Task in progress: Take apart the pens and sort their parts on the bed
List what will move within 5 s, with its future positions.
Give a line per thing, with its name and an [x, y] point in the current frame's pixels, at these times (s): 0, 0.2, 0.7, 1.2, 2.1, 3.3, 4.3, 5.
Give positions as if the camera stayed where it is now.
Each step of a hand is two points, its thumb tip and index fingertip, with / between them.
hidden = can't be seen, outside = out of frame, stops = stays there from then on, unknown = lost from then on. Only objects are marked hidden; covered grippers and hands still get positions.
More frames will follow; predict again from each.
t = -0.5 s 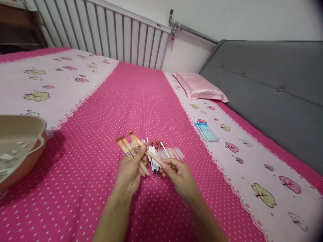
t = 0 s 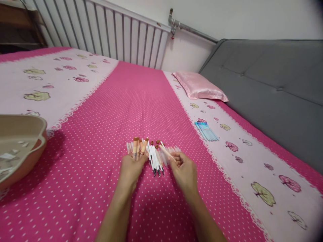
bunch of peach pens: [137, 149] [138, 151] [142, 155] [139, 154] [138, 154] [129, 152] [147, 151] [147, 156]
peach pen: hidden hidden [148, 154] [151, 156] [153, 154] [174, 150] [178, 152] [177, 154]
right hand: [170, 157]/[170, 156] [165, 159]/[167, 158] [158, 162]/[154, 168] [157, 166]/[153, 174] [157, 165]/[161, 165] [177, 153]/[180, 153] [181, 154]/[183, 153] [157, 170]/[153, 171]

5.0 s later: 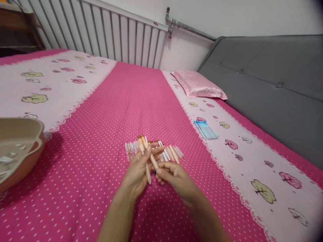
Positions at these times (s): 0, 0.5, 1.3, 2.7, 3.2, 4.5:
bunch of peach pens: [144, 156] [140, 154] [137, 153] hidden hidden hidden
peach pen: [152, 159] [156, 159] [154, 156] [172, 151] [174, 151] hidden
peach pen: hidden hidden hidden [141, 151] [144, 149] [154, 151]
left hand: [153, 147]/[157, 144] [153, 147]/[156, 148] [148, 146]/[152, 145] [152, 152]/[153, 160] [153, 149]/[153, 163] [155, 146]/[159, 146]
right hand: [155, 170]/[151, 171] [162, 165]/[155, 171] [158, 165]/[159, 165] [177, 155]/[176, 149] [177, 154]/[177, 149] [162, 162]/[165, 160]

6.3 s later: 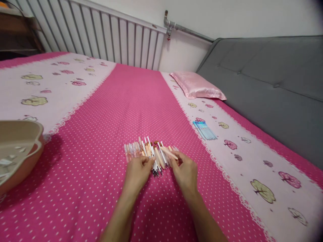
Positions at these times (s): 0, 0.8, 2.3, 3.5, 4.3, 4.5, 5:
bunch of blue pens: [205, 131] hidden [163, 138] [138, 154] [177, 187] [183, 191] [188, 196]
white pen refill: hidden hidden [149, 142] [116, 130] [184, 150] [196, 155] [204, 158]
left hand: [155, 157]/[149, 171] [147, 150]/[146, 163] [138, 149]/[140, 159] [155, 150]/[152, 150] [190, 183]/[195, 189] [198, 194]/[201, 200] [209, 203]/[208, 215]

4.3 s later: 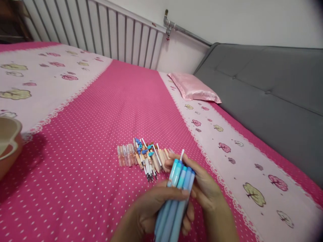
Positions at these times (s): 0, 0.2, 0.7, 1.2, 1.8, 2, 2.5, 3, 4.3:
bunch of blue pens: [175, 200] [181, 205] [187, 211] [162, 184] [140, 163] [141, 164] [136, 165] [136, 165] [130, 163]
white pen refill: [182, 155] [194, 161] [201, 164] [166, 146] hidden hidden hidden hidden hidden
left hand: [188, 192]/[192, 198] [196, 204]/[198, 211] [207, 215]/[206, 228] [172, 169]/[174, 169] [149, 154]/[146, 145] [152, 155]/[148, 150] [148, 153]/[148, 149] [146, 153]/[147, 149] [142, 153]/[140, 148]
right hand: [183, 154]/[172, 157] [196, 150]/[191, 153] [204, 149]/[199, 156] [169, 154]/[165, 150] [158, 171]/[155, 171] [163, 165]/[158, 169] [168, 161]/[163, 177] [164, 165]/[161, 184] [155, 172]/[158, 165]

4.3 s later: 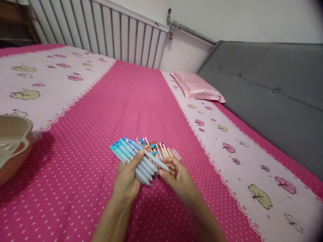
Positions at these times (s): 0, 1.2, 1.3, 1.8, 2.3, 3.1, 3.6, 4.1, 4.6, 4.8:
bunch of blue pens: [133, 161] [132, 161] [132, 160] [123, 160] [132, 162] [143, 167] [140, 166] [140, 166] [136, 164] [136, 164]
light blue pen: [153, 158] [151, 157] [151, 156] [169, 153] [169, 161] [170, 156] stops
left hand: [145, 152]/[143, 147] [145, 151]/[143, 147] [143, 151]/[141, 147] [134, 150]/[133, 145] [141, 151]/[141, 148] [155, 155]/[150, 153] [153, 153]/[153, 152] [154, 155]/[151, 153] [149, 152]/[147, 149] [147, 153]/[144, 148]
right hand: [158, 170]/[161, 163] [163, 163]/[161, 163] [163, 163]/[163, 163] [176, 159]/[175, 153] [176, 164]/[176, 160] [168, 161]/[167, 162] [158, 169]/[157, 179] [160, 169]/[157, 181] [161, 164]/[156, 174] [158, 168]/[159, 169]

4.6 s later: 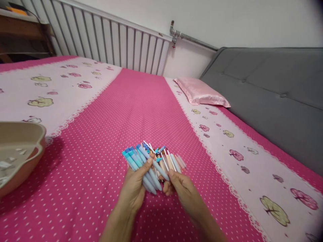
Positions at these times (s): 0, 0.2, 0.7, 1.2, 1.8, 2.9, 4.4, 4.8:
light blue pen: [157, 166] [157, 165] [155, 163] [156, 164] [163, 168] [189, 158] [184, 161] [184, 161]
left hand: [154, 159]/[152, 155] [153, 159]/[149, 154] [150, 158]/[149, 153] [148, 158]/[147, 152] [146, 158]/[146, 153] [156, 159]/[154, 159] [159, 160]/[154, 160] [156, 158]/[151, 158]
right hand: [166, 171]/[161, 181] [163, 175]/[165, 176] [167, 171]/[162, 183] [167, 175]/[165, 170] [167, 174]/[166, 168] [192, 163]/[192, 158] [163, 180]/[166, 175] [168, 172]/[165, 178]

